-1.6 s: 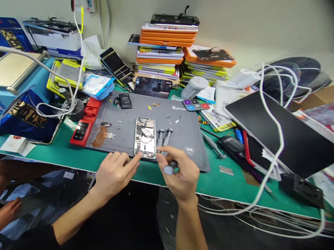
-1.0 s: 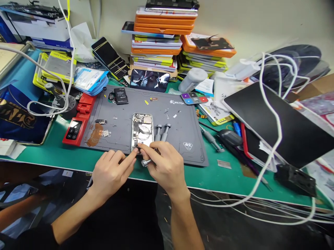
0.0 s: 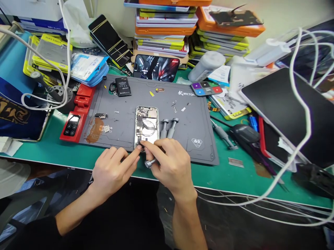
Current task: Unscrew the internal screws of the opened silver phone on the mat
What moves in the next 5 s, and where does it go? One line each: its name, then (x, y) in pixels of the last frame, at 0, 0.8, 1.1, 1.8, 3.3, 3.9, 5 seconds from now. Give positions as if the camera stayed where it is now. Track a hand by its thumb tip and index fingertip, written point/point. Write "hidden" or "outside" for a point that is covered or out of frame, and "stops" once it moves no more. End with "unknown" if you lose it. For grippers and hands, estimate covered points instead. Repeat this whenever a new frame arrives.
grey precision screwdriver: (152, 162) (147, 161) (146, 160) (149, 162) (213, 145) (209, 143) (173, 147)
left hand: (135, 156)/(140, 146) (134, 156)/(139, 146) (134, 156)/(139, 147) (135, 156)/(139, 146) (121, 152)/(125, 144) (117, 140)/(116, 140) (111, 140)/(118, 135)
right hand: (150, 148)/(142, 142) (149, 148)/(141, 143) (148, 148)/(141, 143) (152, 149)/(142, 143) (194, 146)/(236, 127) (195, 146)/(233, 127) (158, 144)/(184, 128)

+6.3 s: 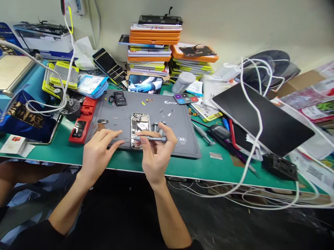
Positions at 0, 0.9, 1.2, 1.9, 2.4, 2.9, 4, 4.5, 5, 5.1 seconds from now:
left hand: (122, 141)/(122, 132) (126, 145)/(134, 141) (127, 147)/(134, 143) (127, 145)/(132, 141) (127, 147)/(132, 143) stops
right hand: (142, 139)/(158, 126) (149, 138)/(163, 123) (149, 138)/(162, 123) (147, 137)/(154, 128) (144, 139)/(152, 133) (145, 138)/(153, 130) (145, 140)/(153, 131) (142, 141)/(150, 132) (145, 138)/(152, 131) (151, 137)/(158, 130)

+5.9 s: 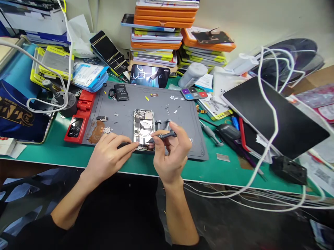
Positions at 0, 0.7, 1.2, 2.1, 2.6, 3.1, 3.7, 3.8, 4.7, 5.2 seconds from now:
grey precision screwdriver: (163, 136) (159, 136) (173, 139) (173, 141) (169, 140) (169, 141) (168, 143) (167, 143) (165, 144) (163, 143)
left hand: (133, 149)/(139, 144) (130, 145)/(134, 142) (129, 147)/(135, 148) (142, 151)/(146, 149) (139, 152)/(144, 150) (140, 152)/(144, 151) (139, 153)/(143, 152) (140, 153)/(143, 152) (140, 152)/(145, 153) (138, 149)/(144, 148)
right hand: (153, 140)/(168, 126) (150, 141)/(165, 126) (169, 140)/(189, 125) (172, 141)/(191, 123) (166, 142)/(188, 125) (167, 143)/(183, 126) (164, 143)/(179, 130) (164, 142)/(178, 129) (159, 145)/(174, 131) (158, 146)/(172, 131)

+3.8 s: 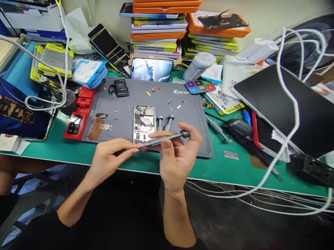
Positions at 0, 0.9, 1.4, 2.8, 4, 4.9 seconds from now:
grey precision screwdriver: (165, 140) (163, 140) (161, 140) (159, 133) stops
left hand: (138, 150)/(141, 149) (138, 149)/(143, 150) (136, 146)/(142, 145) (136, 144)/(139, 140) stops
right hand: (162, 139)/(177, 125) (157, 142)/(172, 127) (155, 143)/(170, 127) (149, 137)/(167, 122) (152, 138)/(170, 123) (149, 140)/(167, 124)

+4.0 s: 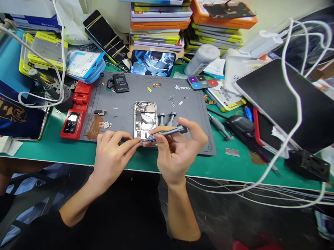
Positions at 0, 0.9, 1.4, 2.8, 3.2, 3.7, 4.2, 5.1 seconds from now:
grey precision screwdriver: (164, 133) (162, 134) (165, 133) (163, 137) (163, 134) (155, 132) stops
left hand: (137, 143)/(139, 139) (137, 143)/(139, 139) (136, 141)/(137, 141) (138, 143)/(140, 140) (138, 143)/(139, 140) (137, 143)/(139, 140) (130, 140)/(128, 151) (129, 140)/(126, 152)
right hand: (155, 137)/(175, 120) (151, 138)/(172, 122) (152, 138)/(177, 126) (153, 142)/(180, 126) (152, 137)/(175, 122) (151, 139)/(163, 123) (158, 136)/(162, 120) (157, 135)/(157, 121)

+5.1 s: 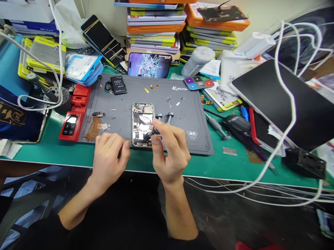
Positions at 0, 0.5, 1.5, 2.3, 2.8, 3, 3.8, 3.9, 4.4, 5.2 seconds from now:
grey precision screwdriver: (152, 133) (168, 136) (162, 135) (160, 136) (160, 136) (160, 136) (157, 137) (157, 138) (154, 138) (157, 130)
left hand: (127, 141)/(125, 153) (142, 154)/(141, 152) (137, 150)/(142, 147) (134, 148)/(143, 139) (133, 149)/(144, 139) (133, 148)/(145, 138) (132, 148)/(144, 138) (132, 148)/(143, 138) (134, 150)/(141, 145) (114, 139)/(113, 153)
right hand: (154, 136)/(153, 123) (157, 139)/(185, 121) (162, 137)/(177, 121) (160, 139)/(174, 120) (161, 140)/(174, 120) (161, 139)/(174, 120) (158, 139)/(168, 126) (157, 140)/(167, 126) (154, 141)/(164, 125) (149, 135)/(170, 118)

